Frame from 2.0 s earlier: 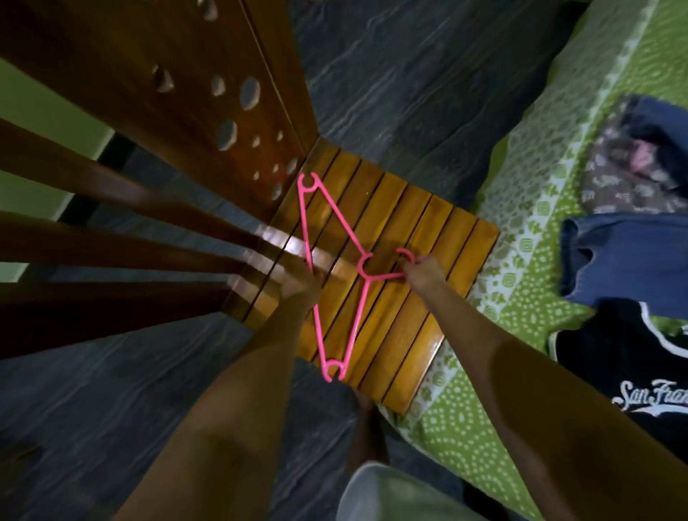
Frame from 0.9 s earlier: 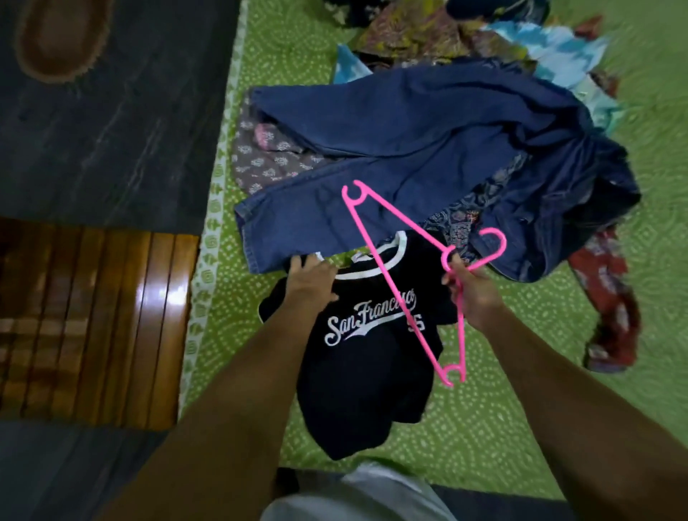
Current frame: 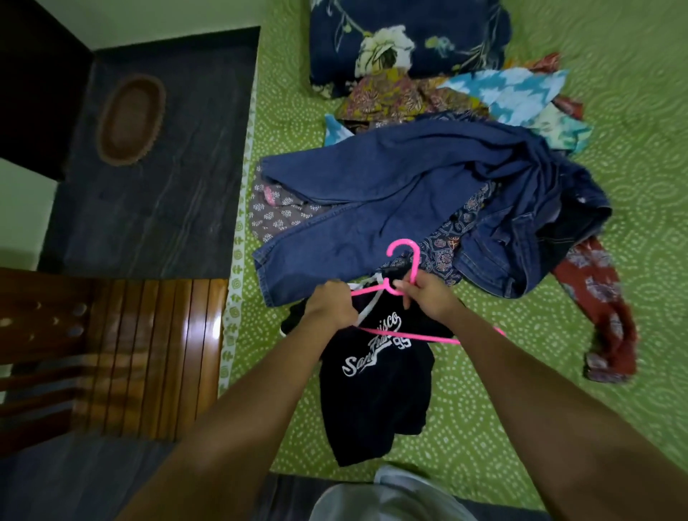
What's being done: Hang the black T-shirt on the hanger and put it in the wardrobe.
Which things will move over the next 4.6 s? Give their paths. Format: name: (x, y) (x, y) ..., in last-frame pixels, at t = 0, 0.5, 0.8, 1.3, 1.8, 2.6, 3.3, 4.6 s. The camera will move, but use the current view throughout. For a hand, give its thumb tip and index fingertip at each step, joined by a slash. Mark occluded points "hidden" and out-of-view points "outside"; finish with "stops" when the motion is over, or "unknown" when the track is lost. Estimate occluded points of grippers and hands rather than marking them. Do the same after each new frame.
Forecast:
pink plastic hanger: (400, 312) (412, 284) (453, 205) (477, 60) (466, 272) hidden hidden hidden
black San Francisco T-shirt: (374, 367) (369, 353) (345, 316) (289, 269) (406, 361) outside hidden hidden
left hand: (345, 307)/(339, 295) (360, 291)/(355, 287) (358, 236)/(347, 227) unknown
right hand: (392, 283)/(401, 295) (398, 262)/(442, 238) (332, 286)/(364, 274) (324, 399)/(347, 352) outside unknown

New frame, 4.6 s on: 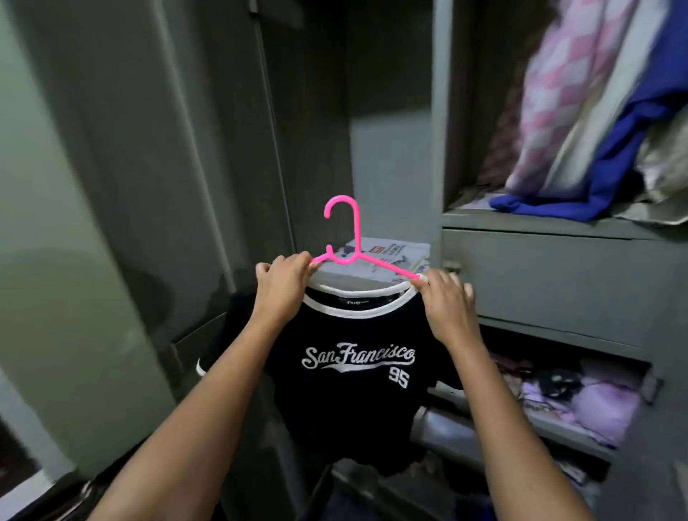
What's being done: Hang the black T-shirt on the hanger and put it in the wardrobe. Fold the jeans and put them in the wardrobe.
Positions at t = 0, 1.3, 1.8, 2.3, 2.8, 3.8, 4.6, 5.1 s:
pink plastic hanger: (349, 263) outside outside outside outside hidden hidden hidden
black San Francisco T-shirt: (349, 378) (495, 101) (516, 76) (512, 64) (463, 63) (463, 63) hidden hidden
left hand: (321, 256)/(310, 271) (463, 21)/outside outside (483, 8)/outside (426, 112)/(405, 96) outside unknown
right hand: (416, 277)/(427, 283) outside outside outside (505, 121)/(542, 121) unknown

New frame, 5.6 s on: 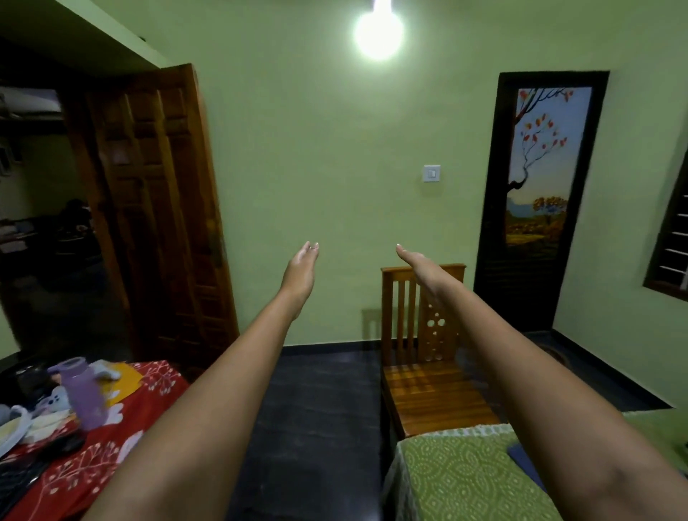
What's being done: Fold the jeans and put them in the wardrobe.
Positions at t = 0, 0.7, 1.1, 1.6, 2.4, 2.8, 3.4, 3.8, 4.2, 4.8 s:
blue jeans: (525, 464) (525, 464) (525, 464) (525, 464) (525, 464) outside (649, 331) (581, 294) (539, 266) (558, 283)
left hand: (319, 244)/(312, 241) (510, 220)/(516, 220) (605, 257)/(618, 258) (679, 363)/(677, 367) outside outside outside (683, 263)/outside (592, 320)/(591, 322) (626, 254)/(627, 250)
right hand: (397, 245)/(406, 255) (618, 259)/(652, 280) outside outside outside outside outside outside outside outside

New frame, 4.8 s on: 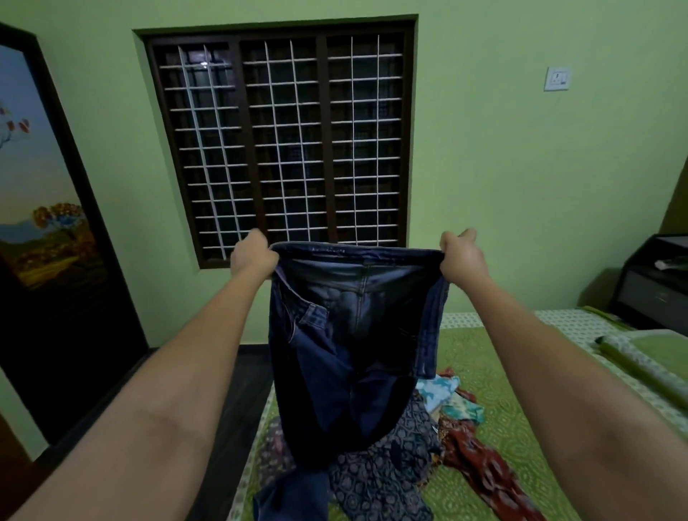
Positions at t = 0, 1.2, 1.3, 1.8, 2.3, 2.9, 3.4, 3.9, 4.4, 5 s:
blue jeans: (346, 376) (367, 290) (373, 298) (379, 319) (374, 295) (400, 305) (428, 317) (507, 375) outside outside
left hand: (270, 260)/(265, 255) (281, 147)/(283, 144) (291, 166)/(291, 163) (311, 203)/(306, 199) (380, 158)/(383, 151) (401, 171)/(397, 163) (412, 236)/(397, 210) (472, 363)/(479, 344) (653, 410)/(635, 397) outside
right hand: (456, 260)/(445, 257) (461, 160)/(450, 159) (468, 182)/(453, 175) (440, 196)/(456, 180) (391, 145)/(387, 137) (395, 162)/(399, 195) (421, 171)/(435, 157) (561, 197)/(577, 186) outside outside

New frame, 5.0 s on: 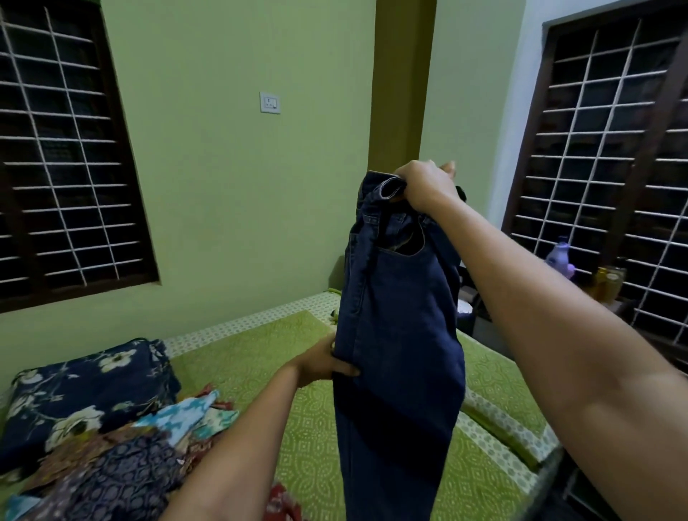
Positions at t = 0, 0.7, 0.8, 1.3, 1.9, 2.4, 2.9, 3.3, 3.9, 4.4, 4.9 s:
blue jeans: (398, 371) (339, 259) (339, 262) (340, 373) (350, 406) (346, 430) (346, 430) (344, 423) (341, 422) (349, 436) (361, 482)
left hand: (358, 374)/(356, 353) (326, 253)/(330, 255) (324, 270)/(326, 271) (341, 416)/(342, 417) (360, 466)/(343, 448) (354, 466)/(343, 449) (347, 444)/(339, 428) (323, 419)/(317, 419) (311, 406)/(309, 416) (332, 443)/(327, 451) (355, 508)/outside
right hand: (423, 184)/(401, 197) (365, 182)/(357, 178) (365, 206)/(356, 201) (369, 401)/(365, 403) (383, 486)/(381, 486) (373, 452)/(368, 443) (349, 446)/(349, 431) (363, 410)/(364, 412) (359, 393)/(362, 404) (366, 426)/(369, 439) (397, 502)/(409, 515)

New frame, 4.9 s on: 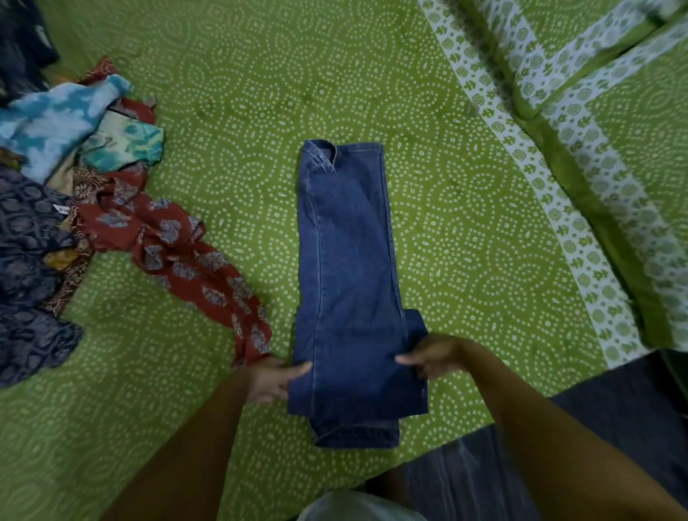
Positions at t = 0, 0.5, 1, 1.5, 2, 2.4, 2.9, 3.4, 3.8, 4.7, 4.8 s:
blue jeans: (353, 301) (353, 294) (352, 286) (351, 276) stops
left hand: (320, 367)/(307, 371) (328, 179)/(330, 156) (314, 175)/(315, 160) (319, 143)/(317, 141) (326, 192)/(301, 198) (318, 205)/(313, 211) (315, 205)/(311, 212) (313, 208)/(310, 209) (305, 279)/(272, 266) (324, 337)/(309, 338) (327, 330)/(317, 339)
right hand: (395, 363)/(409, 365) (368, 176)/(358, 174) (332, 154)/(340, 149) (356, 157)/(356, 139) (373, 185)/(378, 198) (374, 196)/(380, 199) (376, 188)/(381, 192) (391, 183)/(398, 183) (397, 264)/(428, 245) (379, 338)/(387, 343) (376, 344)/(377, 346)

